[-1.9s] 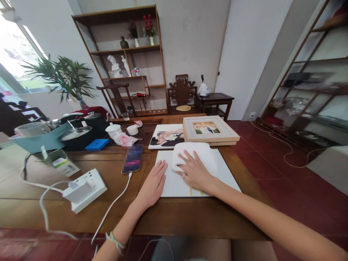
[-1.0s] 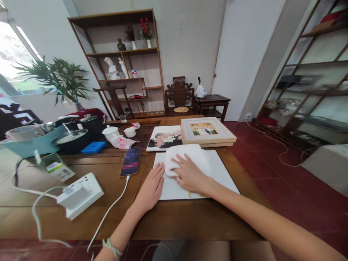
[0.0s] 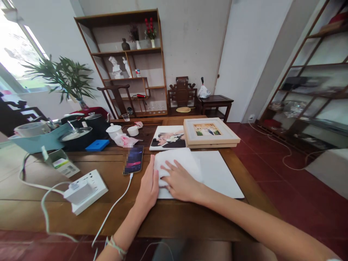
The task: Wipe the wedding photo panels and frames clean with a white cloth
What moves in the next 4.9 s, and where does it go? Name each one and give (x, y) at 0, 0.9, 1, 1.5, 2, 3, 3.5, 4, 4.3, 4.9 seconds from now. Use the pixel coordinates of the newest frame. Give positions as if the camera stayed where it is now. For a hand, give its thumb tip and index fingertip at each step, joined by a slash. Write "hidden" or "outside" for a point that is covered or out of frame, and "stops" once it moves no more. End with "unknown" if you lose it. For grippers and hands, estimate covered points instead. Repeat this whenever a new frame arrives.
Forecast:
white fluffy cloth: (177, 167) (176, 155) (184, 155) (228, 158) (220, 163) (227, 182) (216, 161) (224, 185) (213, 169) (212, 198)
left hand: (156, 170)/(154, 156) (167, 177)/(172, 169) stops
right hand: (166, 186)/(162, 181) (174, 166)/(166, 169) (183, 166)/(174, 167) (232, 170)/(215, 168) (207, 180)/(208, 181) (229, 198)/(220, 196) (212, 170)/(204, 166) (227, 205)/(217, 198) (203, 178)/(196, 172) (210, 231)/(200, 224)

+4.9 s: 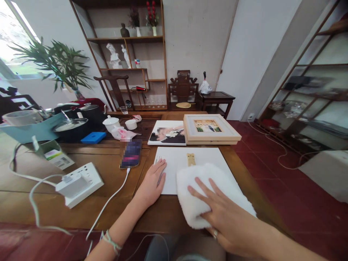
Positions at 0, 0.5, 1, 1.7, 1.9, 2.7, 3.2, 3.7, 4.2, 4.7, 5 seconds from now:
white fluffy cloth: (211, 195) (195, 154) (199, 180) (193, 183) (193, 178) (191, 171) (173, 149) (220, 156) (217, 158) (224, 180) (215, 155)
left hand: (165, 174)/(169, 164) (164, 173)/(169, 165) (163, 173)/(168, 164) (162, 172)/(168, 165) (163, 174)/(168, 166) (163, 170)/(164, 158) (165, 171)/(169, 164) stops
right hand: (207, 228)/(198, 221) (183, 161)/(177, 157) (191, 209)/(182, 199) (184, 214)/(179, 204) (191, 203)/(180, 197) (190, 188)/(183, 188) (168, 158)/(161, 159) (226, 167)/(212, 165) (211, 174)/(204, 171) (223, 203)/(215, 200) (211, 167)/(201, 164)

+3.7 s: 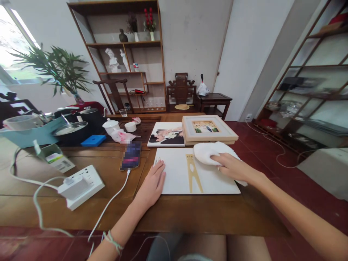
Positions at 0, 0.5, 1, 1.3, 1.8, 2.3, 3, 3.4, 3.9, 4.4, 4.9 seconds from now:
white fluffy cloth: (217, 156) (215, 158) (222, 179) (213, 155) (229, 191) (208, 157) (192, 155) (201, 195) (187, 155) (192, 178) (176, 169)
left hand: (166, 173)/(169, 166) (166, 173)/(169, 165) (166, 173)/(168, 165) (166, 173)/(167, 165) (166, 173)/(167, 165) (165, 172)/(167, 165) (165, 172)/(168, 165) (164, 172)/(167, 165) (164, 172)/(168, 165) (164, 172)/(168, 166) (152, 166)/(154, 155)
right hand: (224, 166)/(210, 165) (210, 174)/(203, 171) (221, 201)/(214, 199) (210, 167)/(200, 164) (237, 219)/(225, 216) (201, 170)/(192, 167) (187, 164)/(178, 161) (195, 230)/(188, 222) (177, 166)/(171, 161) (189, 204)/(178, 198) (166, 192)/(160, 187)

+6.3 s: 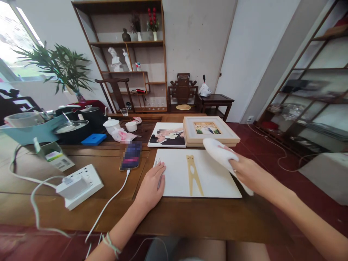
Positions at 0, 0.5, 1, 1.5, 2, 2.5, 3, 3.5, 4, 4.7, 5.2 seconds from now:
white fluffy cloth: (226, 159) (220, 163) (231, 190) (217, 159) (232, 198) (213, 158) (204, 186) (195, 161) (193, 169) (194, 190) (178, 159)
left hand: (164, 175)/(168, 168) (165, 176)/(168, 167) (165, 176)/(169, 168) (165, 175)/(169, 167) (166, 175)/(169, 167) (165, 175)/(169, 168) (164, 175)/(168, 168) (163, 175)/(168, 168) (162, 176)/(168, 168) (161, 175)/(167, 166) (156, 168)/(156, 155)
right hand: (236, 168)/(228, 171) (208, 180)/(209, 178) (223, 215)/(222, 218) (211, 175)/(208, 174) (240, 223)/(226, 225) (202, 165)/(195, 163) (204, 214)/(192, 210) (186, 178)/(179, 174) (186, 185)/(178, 182) (192, 222)/(181, 214) (165, 172)/(160, 167)

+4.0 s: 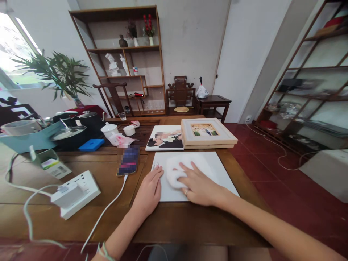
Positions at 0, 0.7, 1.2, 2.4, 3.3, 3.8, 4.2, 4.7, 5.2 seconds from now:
white fluffy cloth: (190, 173) (191, 195) (175, 163) (199, 157) (212, 162) (221, 183) (213, 161) (225, 185) (219, 175)
left hand: (159, 181)/(165, 172) (158, 180)/(164, 171) (152, 174)/(152, 160) (163, 182)/(168, 172) stops
right hand: (183, 190)/(176, 187) (190, 229)/(178, 221) (162, 177)/(157, 172) (198, 167)/(185, 165) (204, 177)/(202, 174) (221, 212)/(221, 208) (207, 172)/(202, 171) (225, 206)/(216, 206) (214, 193)/(205, 190)

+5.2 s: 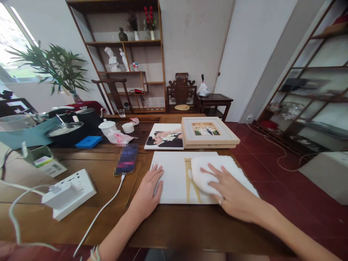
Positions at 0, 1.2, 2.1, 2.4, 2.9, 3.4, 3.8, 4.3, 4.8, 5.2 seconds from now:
white fluffy cloth: (220, 177) (206, 201) (199, 202) (188, 162) (192, 200) (180, 159) (185, 196) (173, 154) (213, 158) (219, 168)
left hand: (162, 181)/(166, 172) (162, 182)/(167, 172) (161, 181)/(165, 172) (161, 181)/(165, 171) (156, 181)/(162, 171) (150, 173)/(153, 162) (150, 174)/(154, 163) (160, 181)/(165, 172) stops
right hand: (215, 195)/(205, 192) (206, 244)/(191, 234) (190, 245)/(181, 230) (179, 178)/(173, 171) (180, 243)/(175, 229) (167, 167)/(164, 162) (179, 237)/(172, 225) (174, 164)/(164, 165) (222, 169)/(207, 166) (219, 181)/(212, 182)

